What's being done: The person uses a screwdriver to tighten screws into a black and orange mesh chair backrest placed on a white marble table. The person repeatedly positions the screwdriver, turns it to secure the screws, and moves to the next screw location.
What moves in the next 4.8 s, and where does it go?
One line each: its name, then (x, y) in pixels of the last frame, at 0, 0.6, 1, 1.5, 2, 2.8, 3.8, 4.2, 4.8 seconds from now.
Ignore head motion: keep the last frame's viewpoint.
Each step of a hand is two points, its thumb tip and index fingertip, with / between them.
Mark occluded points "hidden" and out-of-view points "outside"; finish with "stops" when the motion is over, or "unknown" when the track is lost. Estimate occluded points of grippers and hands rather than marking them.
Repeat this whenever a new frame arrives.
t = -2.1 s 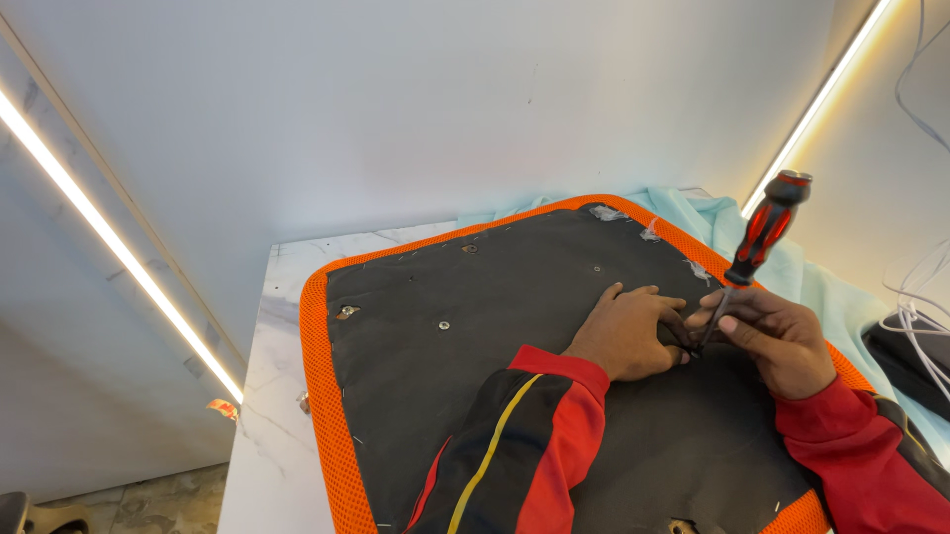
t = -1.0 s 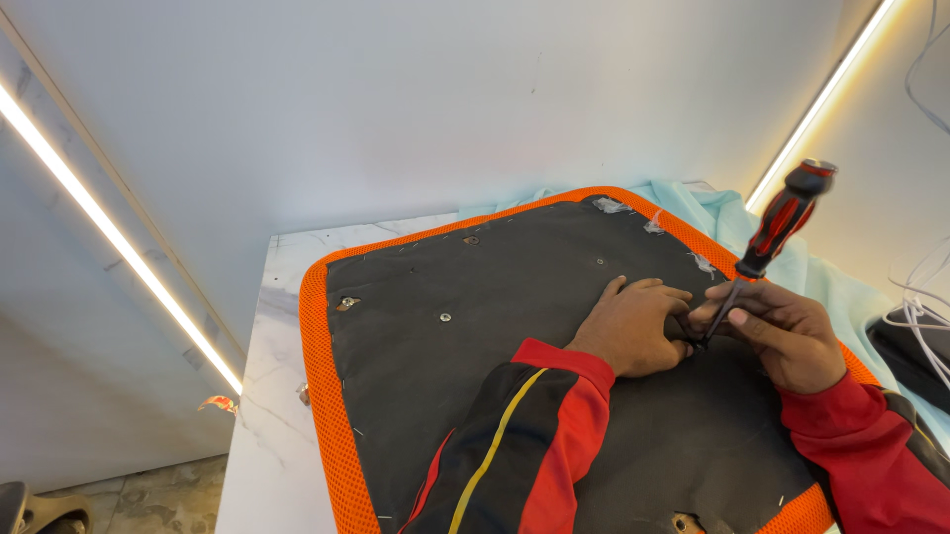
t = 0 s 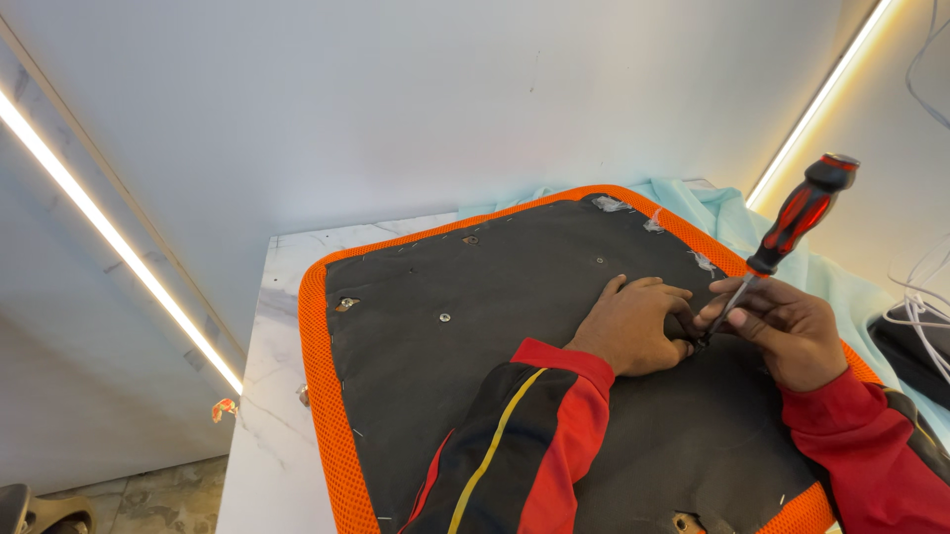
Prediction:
red and black screwdriver: (778, 242) (778, 244) (779, 242) (787, 246) (761, 235) (775, 235) (798, 245) (761, 232) (607, 252)
left hand: (689, 352)/(691, 325) (688, 354)/(689, 332) (692, 360)/(690, 337) (694, 359)/(690, 338) (696, 357)/(689, 328) (698, 359)/(693, 338) (701, 359)/(695, 337) (709, 284)/(674, 245) (631, 245)/(623, 234)
right hand: (732, 315)/(720, 285) (721, 317)/(715, 294) (718, 320)/(716, 296) (733, 317)/(721, 290) (731, 317)/(717, 289) (736, 315)/(720, 291) (731, 311)/(725, 288) (722, 307)/(714, 281) (680, 350)/(707, 344)

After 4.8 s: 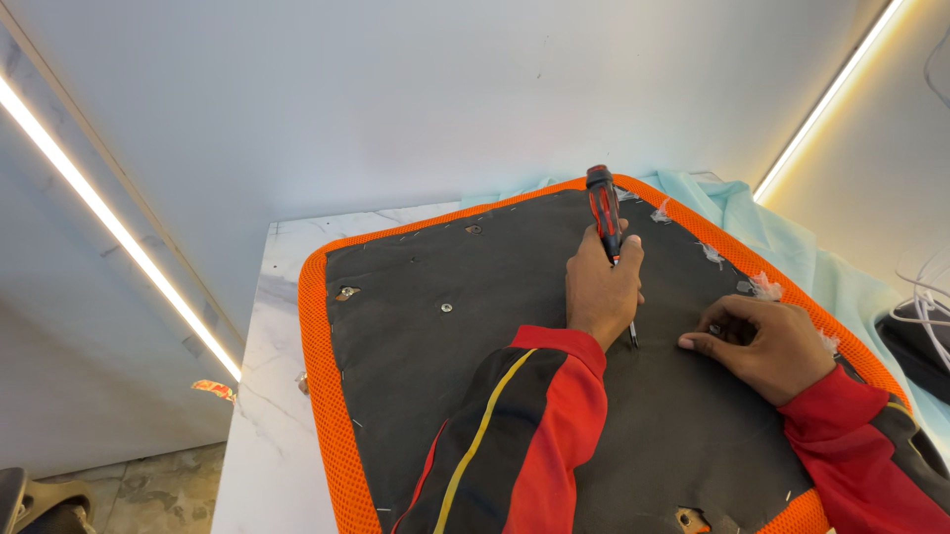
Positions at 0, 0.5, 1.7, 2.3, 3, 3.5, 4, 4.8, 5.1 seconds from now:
red and black screwdriver: (610, 245) (611, 242) (594, 237) (595, 237) (582, 232) (609, 240) (601, 235) (598, 223) (585, 227)
left hand: (635, 238)/(627, 227) (636, 240)/(627, 230) (613, 234)/(610, 227) (616, 234)/(613, 230) (601, 230)/(595, 230) (622, 260)/(601, 264) (604, 273)/(571, 246) (621, 242)/(595, 241) (606, 230)/(597, 230)
right hand: (682, 345)/(709, 340) (701, 349)/(695, 305) (703, 349)/(694, 302) (700, 352)/(699, 308) (712, 344)/(700, 308) (701, 344)/(696, 311) (709, 340)/(700, 323) (642, 256)/(647, 241) (634, 262)/(630, 236)

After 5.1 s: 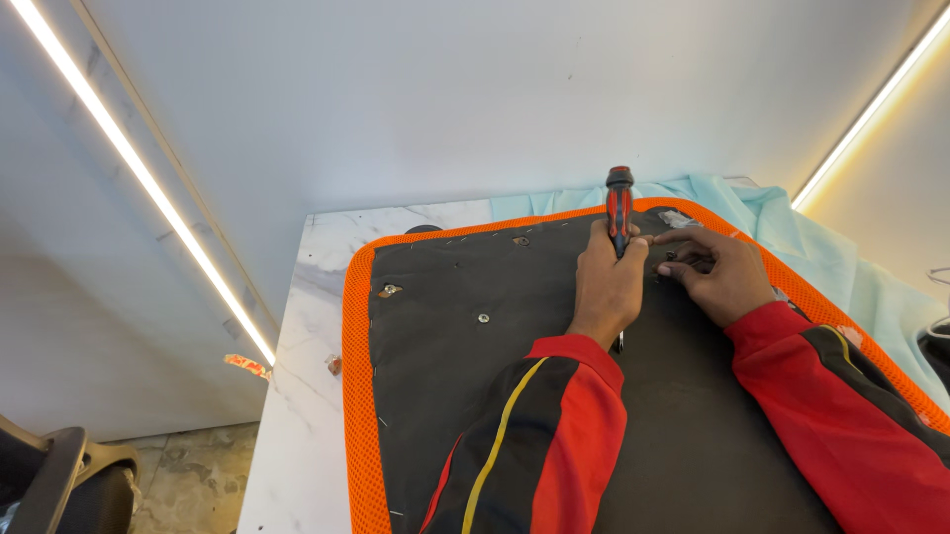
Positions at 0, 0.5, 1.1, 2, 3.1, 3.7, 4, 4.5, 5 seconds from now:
red and black screwdriver: (619, 234) (610, 240) (614, 237) (604, 234) (576, 229) (583, 227) (582, 224) (573, 219) (621, 191)
left hand: (641, 239)/(631, 238) (629, 241)/(625, 235) (632, 241)/(631, 236) (625, 231)/(614, 224) (614, 251)/(561, 208) (617, 253)/(545, 205) (615, 251)/(541, 199) (612, 242)/(545, 201) (643, 236)/(579, 164)
right hand: (667, 272)/(664, 245) (651, 273)/(672, 261) (651, 282)/(661, 251) (648, 282)/(651, 245) (657, 283)/(653, 245) (662, 279)/(672, 253) (659, 277)/(661, 249) (647, 286)/(653, 251) (669, 254)/(663, 230)

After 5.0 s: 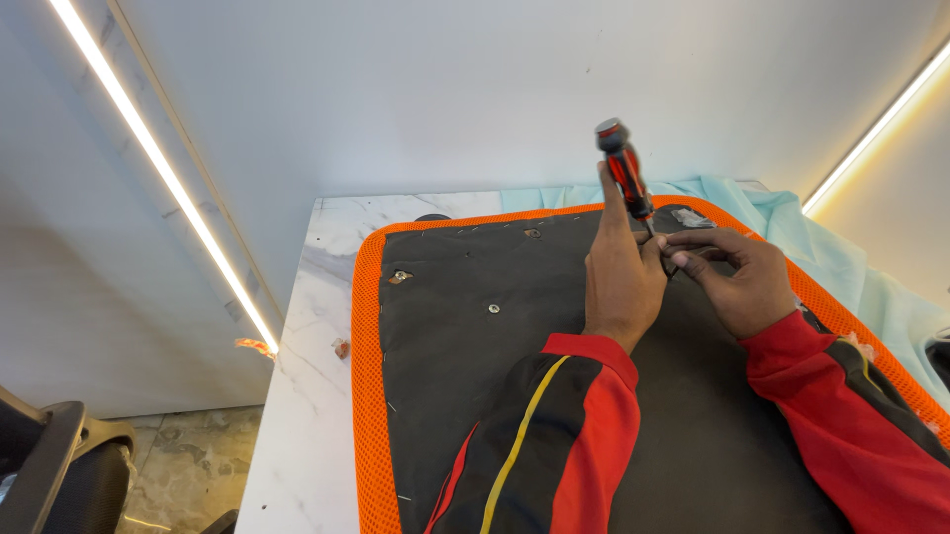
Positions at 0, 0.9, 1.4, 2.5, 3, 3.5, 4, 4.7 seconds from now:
red and black screwdriver: (635, 193) (772, 175) (757, 184) (711, 177) (713, 175) (743, 190) (723, 179) (685, 180)
left hand: (656, 239)/(596, 164) (659, 261)/(650, 200) (654, 286)/(666, 268) (652, 289)/(666, 274) (652, 288)/(659, 268) (653, 291)/(662, 279) (651, 289)/(660, 273) (654, 288)/(663, 271)
right hand: (679, 259)/(674, 235) (718, 243)/(717, 219) (704, 245)/(703, 227) (688, 238)/(696, 210) (688, 239)/(692, 217) (690, 241)/(676, 219) (685, 240)/(695, 221) (671, 248)/(679, 221)

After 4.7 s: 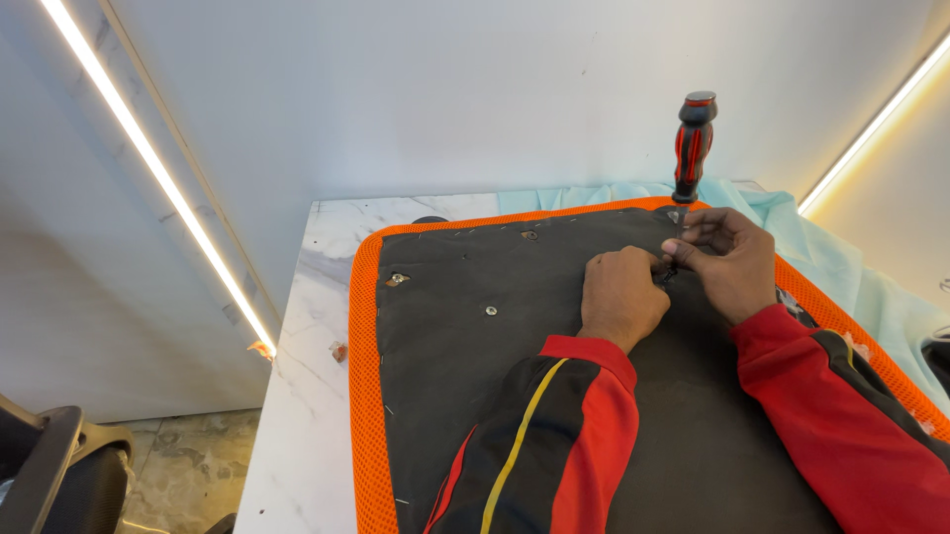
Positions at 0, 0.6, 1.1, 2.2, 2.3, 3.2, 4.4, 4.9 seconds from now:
red and black screwdriver: (687, 178) (724, 176) (733, 188) (727, 185) (727, 189) (718, 188) (730, 189) (727, 191)
right hand: (673, 246)/(682, 219) (694, 240)/(688, 218) (690, 241)/(689, 226) stops

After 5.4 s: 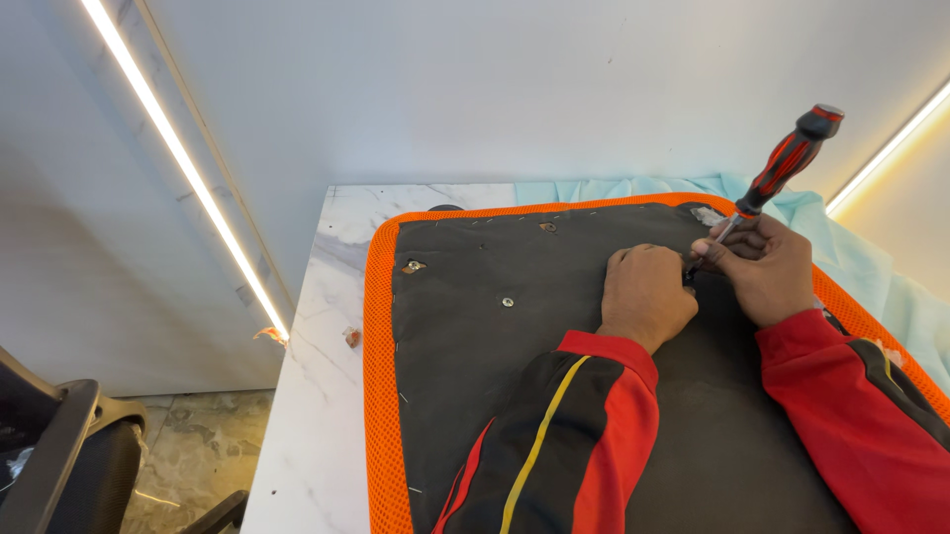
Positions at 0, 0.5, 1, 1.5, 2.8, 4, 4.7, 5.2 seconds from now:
red and black screwdriver: (758, 193) (765, 192) (766, 196) (755, 197) (739, 186) (597, 157) (581, 155) (581, 151)
left hand: (685, 291)/(678, 285) (690, 293)/(677, 285) (693, 296)/(677, 288) (692, 298)/(677, 291) (672, 295)/(666, 279) (601, 309)/(546, 235) stops
right hand: (706, 243)/(714, 230) (715, 243)/(712, 227) (723, 247)/(715, 228) (716, 254)/(708, 234) (707, 247)/(701, 234) (567, 218)/(569, 207) (563, 219)/(551, 208) (566, 211)/(560, 204)

